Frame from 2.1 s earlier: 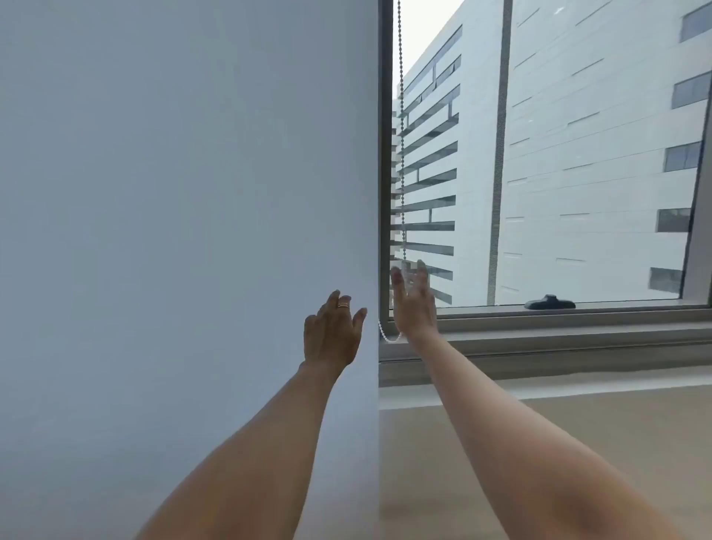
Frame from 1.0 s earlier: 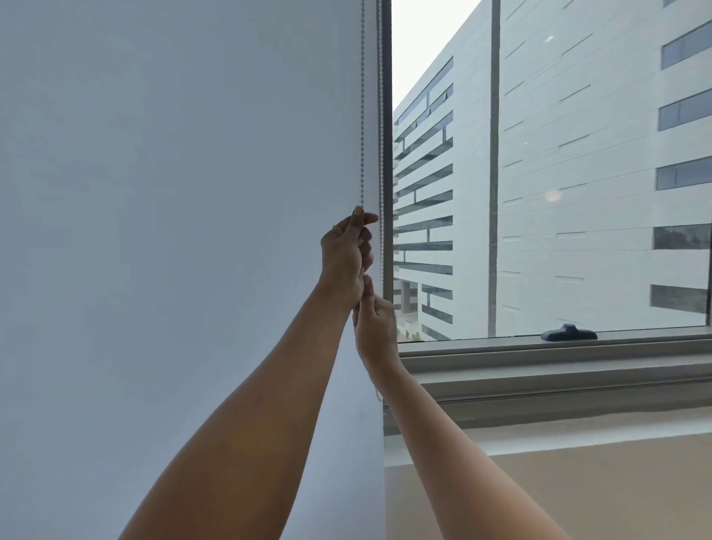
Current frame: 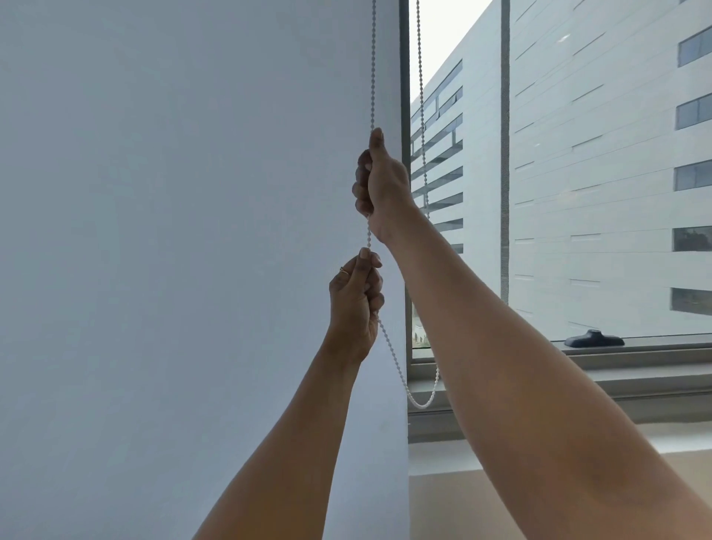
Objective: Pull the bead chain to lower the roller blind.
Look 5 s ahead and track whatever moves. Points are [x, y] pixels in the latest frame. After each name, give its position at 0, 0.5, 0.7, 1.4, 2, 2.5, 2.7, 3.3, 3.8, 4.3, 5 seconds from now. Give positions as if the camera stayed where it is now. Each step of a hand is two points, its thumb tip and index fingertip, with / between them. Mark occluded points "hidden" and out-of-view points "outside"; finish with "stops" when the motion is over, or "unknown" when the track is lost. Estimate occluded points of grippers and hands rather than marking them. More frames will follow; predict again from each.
white bead chain: [369, 228] [373, 220] [377, 217] [358, 194] [339, 249] [343, 231] [355, 254] [355, 171] [348, 196] [340, 240] [344, 242]
grey roller blind: [200, 267] [200, 267] [200, 267] [168, 262] [166, 282] [162, 277] [162, 277] [162, 277] [172, 265] [173, 290] [157, 276]
left hand: [365, 251]/[383, 265] [355, 282]/[380, 297] [322, 222]/[358, 228] [357, 148]/[375, 160] [338, 315]/[351, 327] [339, 315]/[353, 331] [355, 313]/[372, 331] [344, 91]/[371, 109] [340, 121]/[360, 138] [336, 278]/[351, 293] [341, 317]/[355, 336]
right hand: [376, 130]/[369, 169] [374, 169]/[374, 213] [381, 180]/[380, 223] [361, 205]/[364, 245] [342, 359]/[344, 396] [364, 227]/[342, 251] [353, 171]/[339, 203] [356, 168]/[349, 210] [353, 195]/[341, 230] [347, 334]/[351, 369] [369, 326]/[348, 320]

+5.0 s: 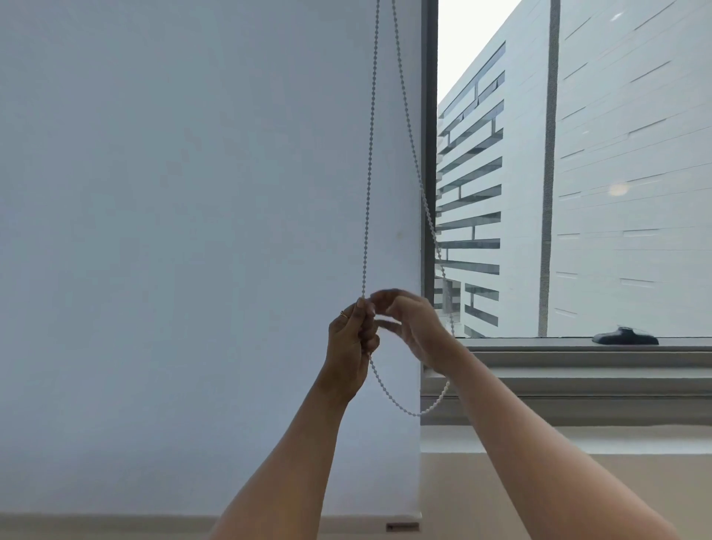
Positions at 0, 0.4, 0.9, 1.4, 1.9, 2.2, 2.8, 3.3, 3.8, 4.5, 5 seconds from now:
white bead chain: [366, 234] [390, 217] [391, 185] [381, 199] [369, 219] [372, 241] [380, 226] [399, 204] [381, 166] [373, 205] [373, 230]
grey roller blind: [210, 263] [210, 263] [210, 263] [230, 257] [227, 248] [225, 242] [210, 227] [210, 227] [210, 227] [221, 221] [218, 201]
left hand: [362, 301]/[374, 317] [386, 300]/[402, 319] [367, 132]/[392, 149] [378, 122]/[387, 147] [365, 243]/[373, 269] [366, 293]/[374, 320] [374, 294]/[381, 322] [379, 277]/[404, 306] [378, 96]/[404, 118] [366, 150]/[372, 180] [368, 285]/[374, 317]
right hand: [387, 310]/[368, 304] [386, 188]/[383, 230] [390, 182]/[385, 229] [386, 193]/[386, 235] [374, 304]/[381, 345] [376, 351]/[383, 396] [393, 242]/[375, 245] [401, 163]/[402, 207] [380, 164]/[380, 206] [377, 222]/[381, 262] [378, 345]/[388, 382]

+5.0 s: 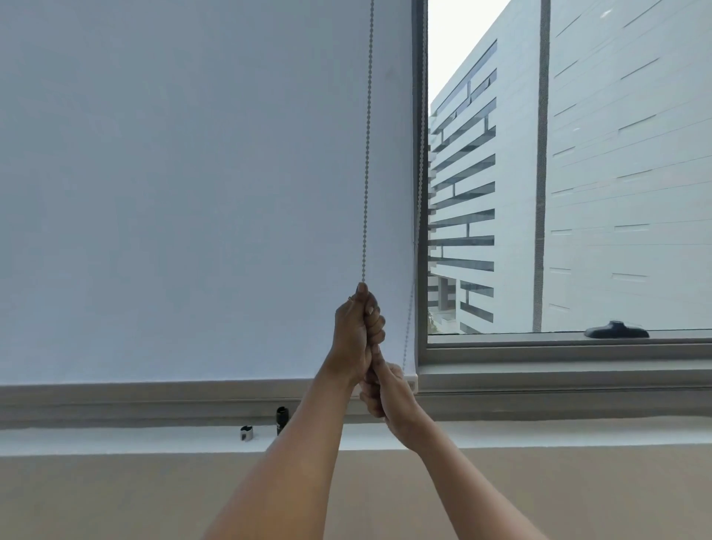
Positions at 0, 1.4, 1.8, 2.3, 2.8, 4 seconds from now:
white bead chain: [365, 228] [374, 184] [372, 181] [360, 201] [358, 225] [364, 197]
grey roller blind: [207, 200] [192, 187] [192, 187] [197, 183] [199, 164] [180, 152]
left hand: [361, 283]/[367, 315] [331, 222]/[377, 252] [374, 92]/[397, 119] [356, 129]/[364, 160] [356, 268]/[362, 298] [365, 288]/[369, 318]
right hand: [372, 343]/[382, 380] [373, 185]/[365, 224] [368, 185]/[367, 224] [363, 216]/[363, 256] [362, 343]/[369, 375] [357, 204]/[354, 245]

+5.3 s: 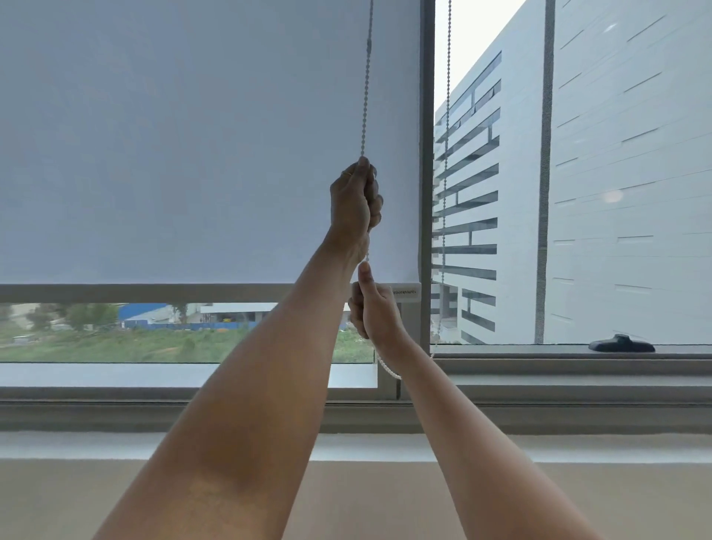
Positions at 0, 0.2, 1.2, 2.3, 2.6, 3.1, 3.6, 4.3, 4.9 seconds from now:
white bead chain: [365, 206] [359, 197] [367, 230] [375, 198] [370, 198] [350, 184] [352, 236] [366, 235] [357, 193]
grey roller blind: [209, 150] [202, 145] [200, 124] [200, 124] [200, 124] [194, 108] [197, 96] [194, 82] [194, 82]
left hand: [363, 163]/[371, 183] [358, 204]/[363, 228] [365, 284]/[370, 308] [371, 124]/[396, 141] [369, 106]/[371, 139] [348, 186]/[348, 219] [348, 292]/[350, 328] [361, 294]/[364, 332] [338, 160]/[362, 179]
right hand: [362, 262]/[368, 304] [358, 300]/[364, 340] [374, 320]/[359, 327] [379, 205]/[374, 255] [368, 205]/[366, 261] [353, 274]/[359, 320] [357, 362]/[374, 397] [366, 208]/[340, 228] [359, 184]/[349, 230]

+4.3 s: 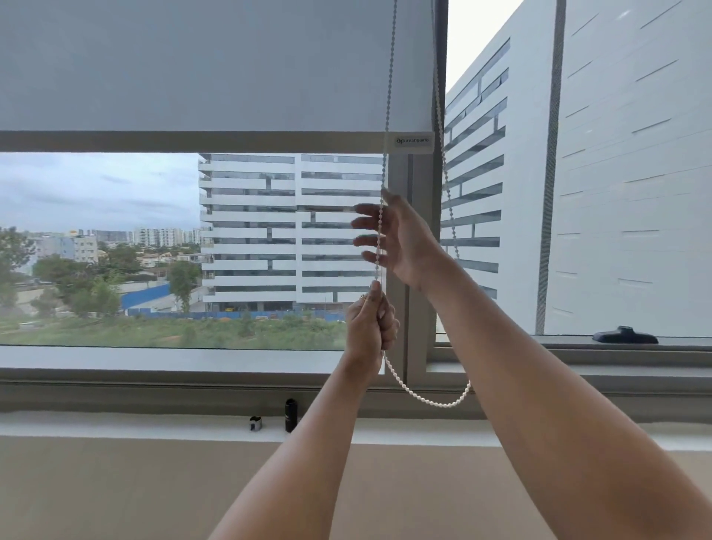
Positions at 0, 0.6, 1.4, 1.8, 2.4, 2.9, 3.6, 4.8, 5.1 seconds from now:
white bead chain: [380, 223] [375, 181] [366, 185] [362, 223] [365, 226] [397, 200] [387, 173] [363, 222] [365, 220]
grey roller blind: [217, 76] [217, 76] [235, 64] [241, 51] [225, 13] [225, 13] [225, 13] hidden hidden
left hand: [375, 281]/[379, 317] [354, 148]/[378, 168] [366, 175]/[367, 206] [361, 272]/[361, 301] [362, 285]/[366, 316] [402, 289]/[412, 322] [386, 78]/[396, 105] [356, 281]/[360, 308] [359, 279]/[364, 306]
right hand: [381, 196]/[356, 216] [375, 172]/[366, 217] [368, 246]/[372, 290] [363, 334]/[374, 369] [378, 340]/[365, 337] [398, 180]/[394, 221] [382, 177]/[383, 222] [368, 347]/[380, 382] [363, 357]/[361, 370]

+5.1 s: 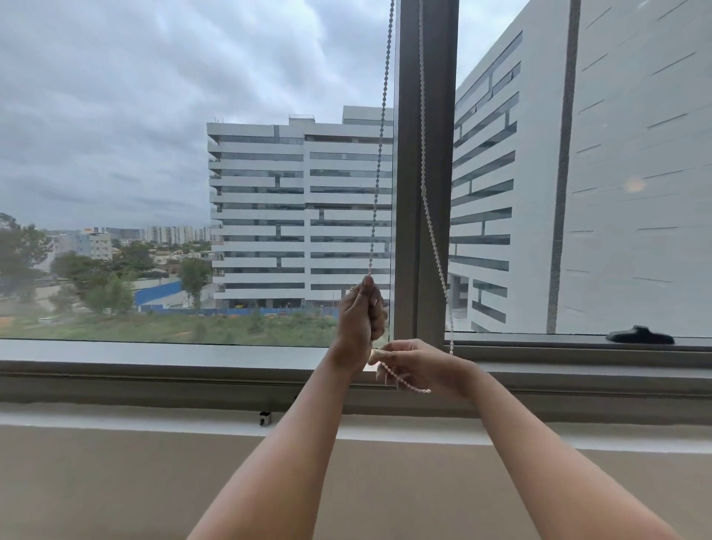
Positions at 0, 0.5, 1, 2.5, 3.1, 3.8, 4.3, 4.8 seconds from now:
white bead chain: [374, 217] [401, 196] [391, 189] [367, 230] [398, 217] [362, 211] [360, 215] [363, 208]
left hand: [368, 277]/[373, 304] [395, 280]/[394, 306] [375, 127]/[400, 146] [362, 295]/[365, 324] [391, 302]/[394, 330] [377, 116]/[400, 144] [363, 116]/[366, 153] [364, 245]/[367, 277]
right hand: [372, 354]/[370, 367] [396, 198]/[392, 237] [388, 200]/[386, 242] [383, 347]/[375, 349] [394, 228]/[388, 262] [359, 224]/[357, 266] [359, 226]/[361, 264] [388, 311]/[379, 338]

